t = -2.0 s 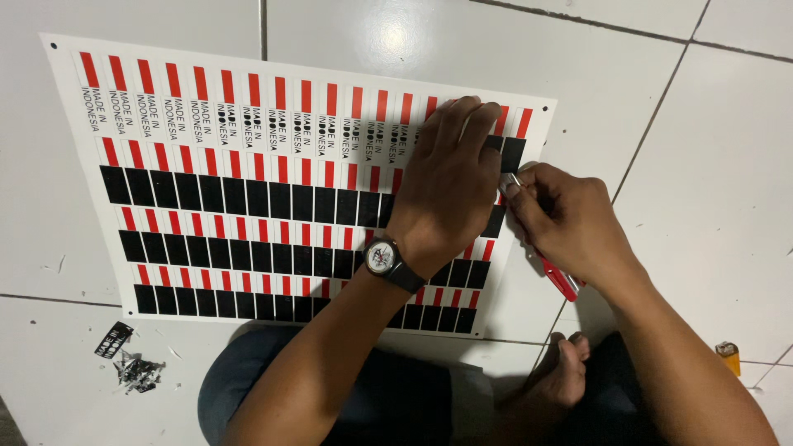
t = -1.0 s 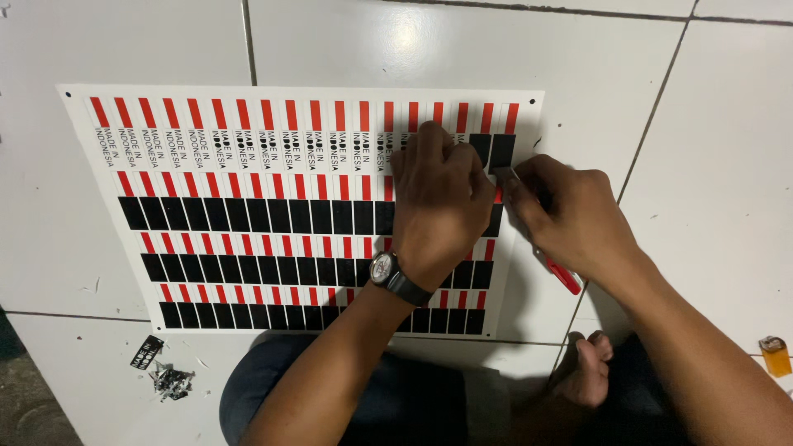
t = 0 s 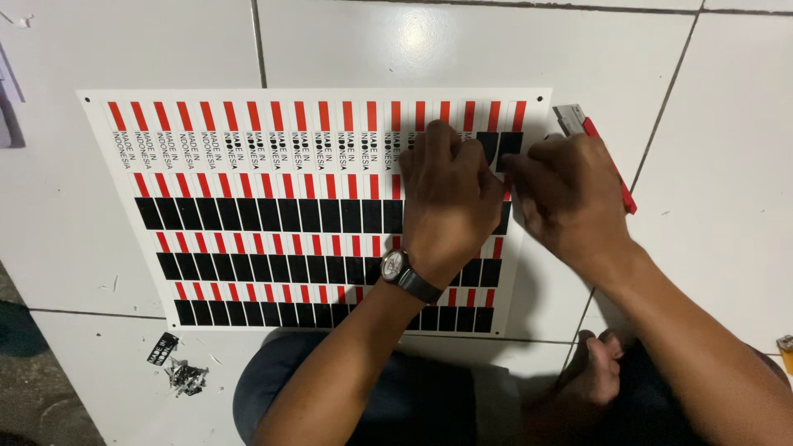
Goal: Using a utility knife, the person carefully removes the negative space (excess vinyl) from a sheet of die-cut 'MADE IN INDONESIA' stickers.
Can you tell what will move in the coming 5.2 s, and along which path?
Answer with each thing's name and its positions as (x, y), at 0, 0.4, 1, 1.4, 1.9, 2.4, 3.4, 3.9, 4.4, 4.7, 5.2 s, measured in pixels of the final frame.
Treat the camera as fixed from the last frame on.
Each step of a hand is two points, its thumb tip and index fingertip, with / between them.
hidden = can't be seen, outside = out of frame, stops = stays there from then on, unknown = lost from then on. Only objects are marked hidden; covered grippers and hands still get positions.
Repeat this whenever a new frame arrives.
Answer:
red utility knife: (600, 151) (600, 151) (600, 151) (580, 133) (590, 151) (552, 186) (545, 190) stops
left hand: (482, 172)/(480, 176) (483, 174)/(476, 173) (494, 172)/(477, 162) (488, 166)/(478, 160) (478, 170)/(474, 173) (461, 175)/(472, 179) (464, 175)/(472, 172) stops
right hand: (515, 183)/(511, 160) (512, 178)/(502, 163) (516, 172)/(499, 165) (534, 164)/(533, 141) (566, 159)/(584, 125) (526, 188)/(532, 160) (520, 190)/(525, 165) stops

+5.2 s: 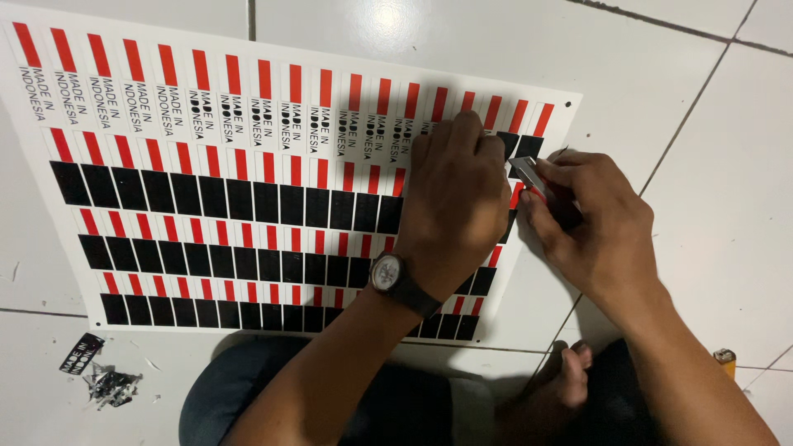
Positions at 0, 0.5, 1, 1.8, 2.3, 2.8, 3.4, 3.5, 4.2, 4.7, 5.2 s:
red utility knife: (549, 193) (559, 189) (551, 193) (552, 190) (552, 189) (553, 188) (553, 189) (552, 190) (588, 149) (611, 160) (611, 160)
left hand: (483, 171)/(490, 174) (482, 171)/(489, 172) (484, 176)/(492, 169) (485, 174)/(491, 174) (491, 179)/(493, 172) (493, 177)/(493, 169) (486, 178)/(493, 170) (492, 178)/(493, 168) (480, 177)/(491, 161) (496, 169)/(492, 153) (502, 168)/(492, 156)
right hand: (534, 197)/(544, 169) (543, 190)/(558, 163) (537, 193)/(546, 168) (538, 188)/(546, 164) (537, 188)/(545, 165) (537, 187)/(545, 162) (538, 188)/(545, 163) (536, 190)/(546, 163) (559, 165)/(580, 133) (526, 180)/(518, 155) (526, 180)/(515, 154)

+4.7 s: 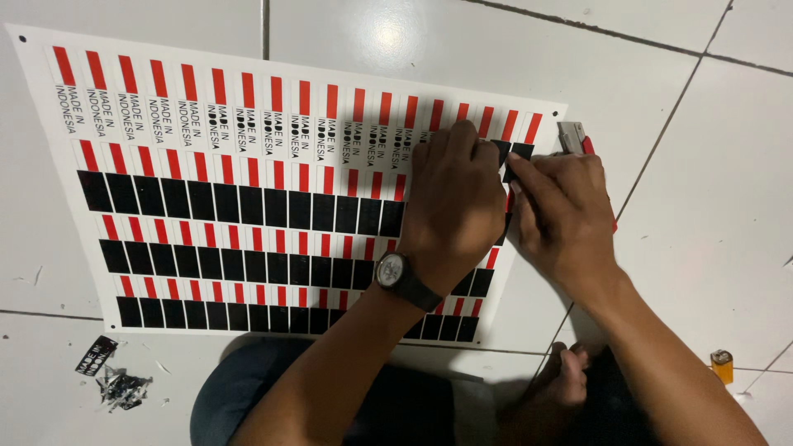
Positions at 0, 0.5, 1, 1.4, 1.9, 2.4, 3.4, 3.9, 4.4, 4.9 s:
right hand: (518, 185)/(510, 162) (518, 185)/(507, 162) (519, 189)/(507, 161) (524, 193)/(516, 166) (529, 197)/(509, 173) (518, 193)/(505, 179) (524, 192)/(508, 173) stops

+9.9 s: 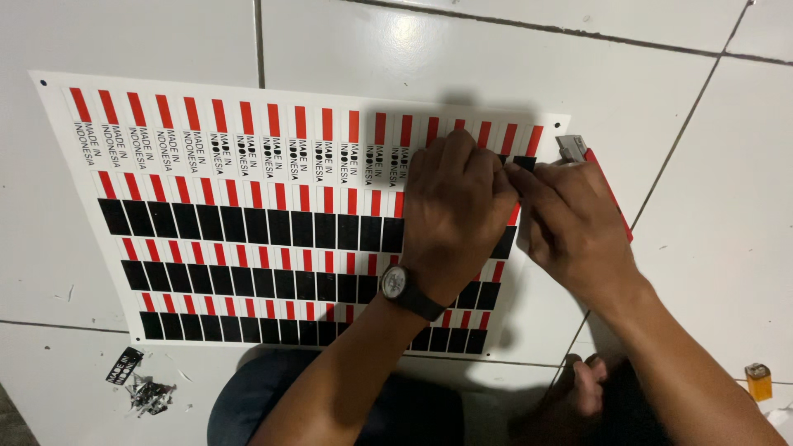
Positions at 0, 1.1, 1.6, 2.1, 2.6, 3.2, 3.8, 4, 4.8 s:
red utility knife: (598, 177) (598, 177) (598, 177) (596, 189) (529, 217) (524, 213) stops
left hand: (493, 173)/(490, 176) (503, 170)/(501, 174) (502, 169)/(499, 172) (499, 175)/(499, 175) (505, 172)/(508, 171) stops
right hand: (524, 198)/(512, 174) (517, 209)/(503, 187) (527, 205)/(513, 185) (577, 193)/(595, 162) (522, 222)/(530, 201) (519, 216)/(518, 196) (515, 212)/(517, 204) (514, 214)/(515, 196) (516, 214)/(513, 196)

